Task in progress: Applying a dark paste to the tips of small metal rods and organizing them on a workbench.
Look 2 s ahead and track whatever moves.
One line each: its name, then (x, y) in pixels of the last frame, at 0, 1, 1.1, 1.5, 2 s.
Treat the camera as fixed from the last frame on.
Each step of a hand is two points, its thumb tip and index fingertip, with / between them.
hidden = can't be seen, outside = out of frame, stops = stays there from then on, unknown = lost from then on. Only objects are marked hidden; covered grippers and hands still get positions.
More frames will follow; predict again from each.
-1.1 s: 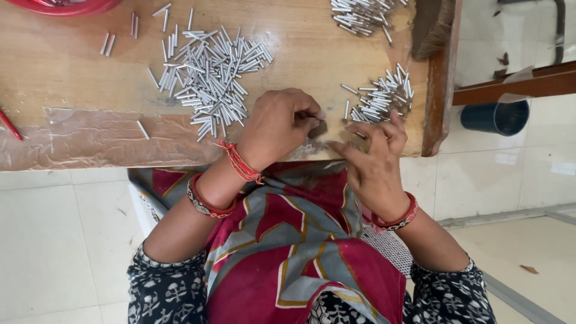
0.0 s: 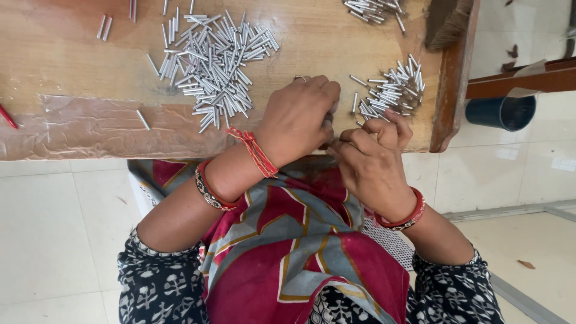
left hand: (325, 128)/(327, 105) (318, 164)/(315, 155) (319, 163)/(315, 158) (320, 167)/(325, 162) (268, 84)/(266, 81)
right hand: (339, 151)/(333, 144) (334, 163)/(333, 158) (334, 166)/(333, 161) (335, 171)/(333, 154) (350, 159)/(346, 151)

